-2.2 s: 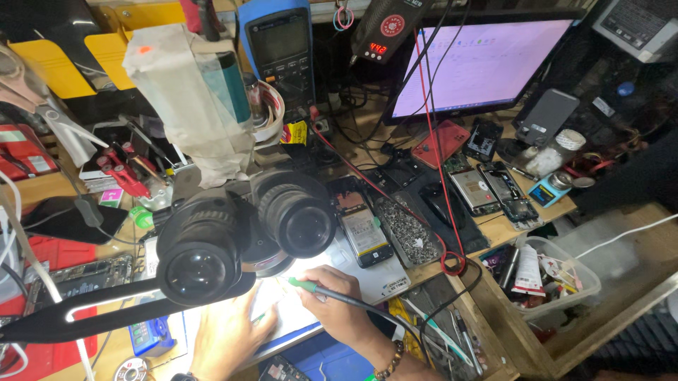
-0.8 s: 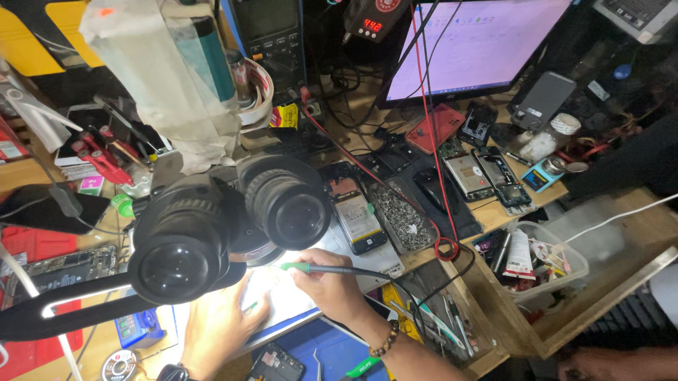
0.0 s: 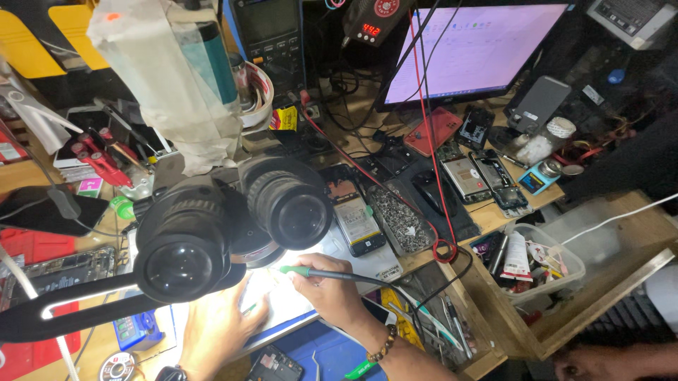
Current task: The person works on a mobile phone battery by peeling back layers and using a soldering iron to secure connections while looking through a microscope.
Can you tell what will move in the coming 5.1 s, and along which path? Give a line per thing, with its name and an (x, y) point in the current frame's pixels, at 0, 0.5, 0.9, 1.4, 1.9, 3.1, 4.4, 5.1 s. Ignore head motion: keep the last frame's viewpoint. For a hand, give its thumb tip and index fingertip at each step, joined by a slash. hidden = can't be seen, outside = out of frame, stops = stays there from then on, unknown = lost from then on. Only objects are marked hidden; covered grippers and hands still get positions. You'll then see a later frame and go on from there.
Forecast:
silver phone battery with yellow tape: (257, 291) (257, 290) (257, 289) (258, 289) (258, 291) (255, 288) (247, 300) (243, 311)
left hand: (267, 297)/(248, 270) (266, 298)/(248, 269) (266, 298)/(246, 270) (267, 298)/(248, 269) (267, 298)/(249, 269) (263, 299)/(248, 277) (245, 281)/(239, 263) (248, 275)/(246, 260)
right hand: (294, 276)/(296, 263) (294, 275)/(296, 261) (294, 275)/(296, 262) (294, 275)/(296, 262) (293, 276)/(295, 263) (294, 272)/(291, 264) (301, 284)/(301, 273) (298, 288)/(300, 277)

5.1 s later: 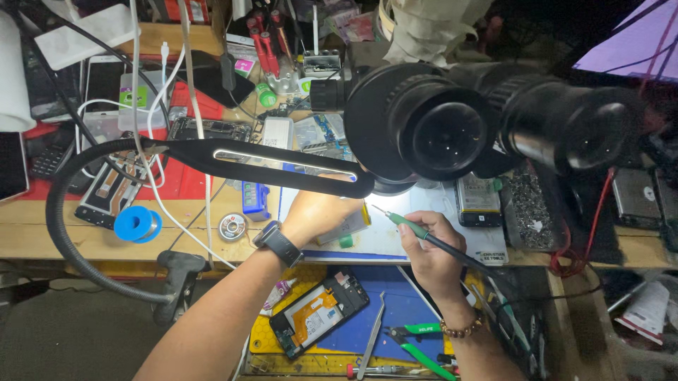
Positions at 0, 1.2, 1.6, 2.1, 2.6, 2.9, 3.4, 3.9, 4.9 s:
green and black soldering iron: (428, 235) (422, 237) (424, 234) (423, 234) (428, 217) stops
silver phone battery with yellow tape: (345, 225) (345, 231) (344, 232) (345, 232) (343, 236) (340, 238) stops
left hand: (362, 196)/(362, 182) (358, 200)/(358, 189) (357, 201)/(353, 195) (357, 203)/(351, 198) (357, 208)/(346, 208) (358, 211)/(350, 209) (360, 217)/(352, 215) stops
right hand: (403, 227)/(408, 218) (395, 228)/(401, 222) (396, 228)/(401, 220) (396, 228)/(401, 221) (401, 216)/(399, 217) stops

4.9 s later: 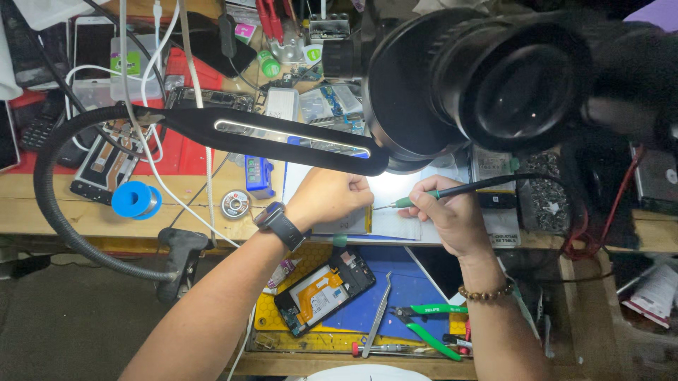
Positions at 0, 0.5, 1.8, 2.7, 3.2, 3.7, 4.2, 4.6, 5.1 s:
silver phone battery with yellow tape: (346, 222) (350, 218) (335, 202) (337, 208) (338, 212) (338, 210) (340, 212) (339, 216) (343, 219)
curved metal tweezers: (378, 316) (378, 316) (378, 316) (378, 316) (378, 316) (378, 316) (378, 316) (393, 291) (405, 202)
left hand: (369, 197)/(361, 197) (367, 191)/(361, 191) (349, 232)/(330, 180) (349, 232)/(341, 196) (349, 232)/(343, 201) (351, 230)/(345, 204) (351, 234)/(345, 205) (353, 240)/(346, 203) (352, 248)/(339, 184)
right hand: (415, 194)/(412, 198) (418, 197)/(416, 199) (520, 20)/(524, 25) (461, 255)/(463, 251) (516, 302)/(513, 295) (549, 298)/(555, 297) (468, 292)/(466, 282) (391, 324)/(386, 310) (400, 205)/(401, 197)

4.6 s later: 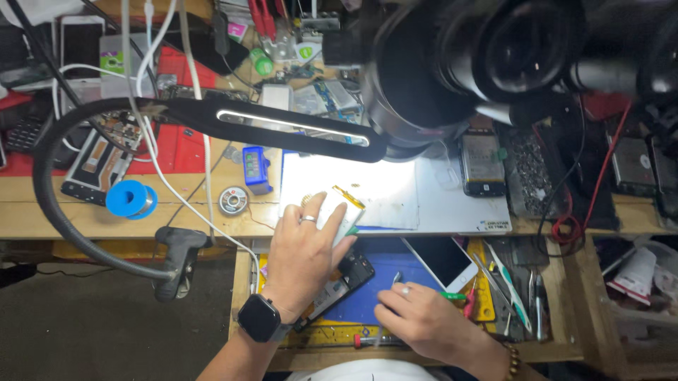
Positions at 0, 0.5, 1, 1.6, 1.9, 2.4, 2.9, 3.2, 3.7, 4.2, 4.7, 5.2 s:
curved metal tweezers: (394, 288) (408, 201) (406, 187) (407, 186) (406, 184) (406, 187) (404, 189) (402, 193) (404, 200) (404, 196) (402, 191) (403, 185)
left hand: (350, 240)/(342, 203) (349, 249)/(334, 184) (345, 249)/(341, 181) (344, 248)/(344, 183) (344, 248)/(343, 183) (343, 245)/(345, 192) (337, 245)/(355, 208) (335, 247)/(355, 209) stops
right hand: (390, 323)/(385, 309) (395, 203)/(397, 196) (387, 198)/(395, 184) (388, 197)/(393, 185) (390, 195)/(394, 184) (387, 197)/(391, 187) (388, 200)/(395, 187) (387, 206)/(393, 192) (388, 209)/(392, 200) (389, 202)/(392, 194) (387, 197)/(389, 190) (386, 189)/(388, 181)

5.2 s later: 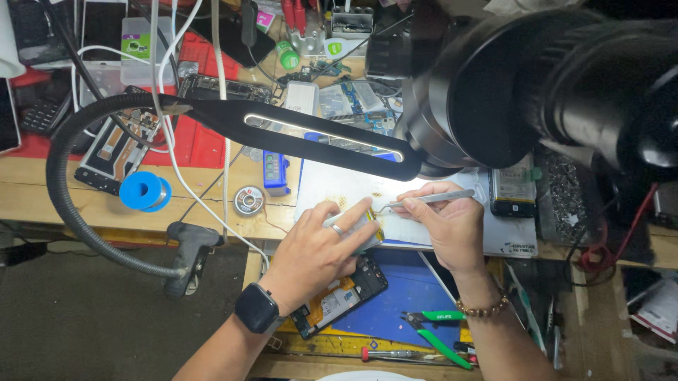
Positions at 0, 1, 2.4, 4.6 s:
curved metal tweezers: (428, 199) (427, 211) (418, 298) (399, 315)
left hand: (350, 262)/(376, 224) (352, 260)/(377, 224) (363, 271)/(371, 227) (357, 258)/(373, 225)
right hand: (408, 202)/(412, 192) (406, 212)/(413, 203) (409, 320)/(407, 302) outside/(664, 228)

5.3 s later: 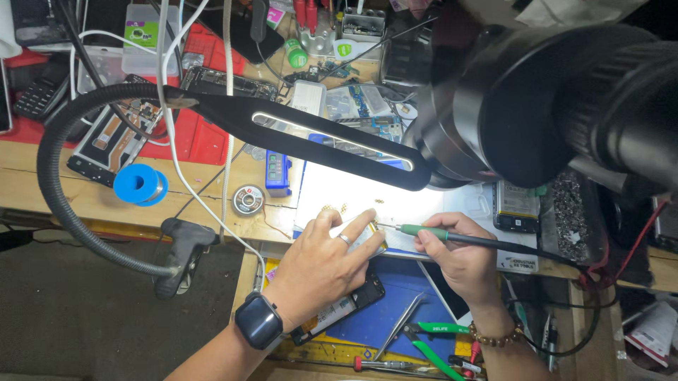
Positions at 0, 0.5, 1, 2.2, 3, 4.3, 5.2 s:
green and black soldering iron: (448, 236) (445, 238) (445, 237) (444, 235) (446, 235) (444, 271) (435, 286)
left hand: (361, 263)/(382, 232) (362, 263)/(380, 232) (361, 262)/(380, 231) (362, 261)/(381, 230) (362, 261)/(383, 229) (357, 275)/(381, 243) (353, 276)/(358, 232)
right hand: (424, 236)/(426, 225) (419, 240)/(421, 226) (418, 238)/(419, 226) (417, 235)/(419, 223) (420, 236)/(422, 224) (419, 268)/(421, 245) (424, 275)/(419, 263)

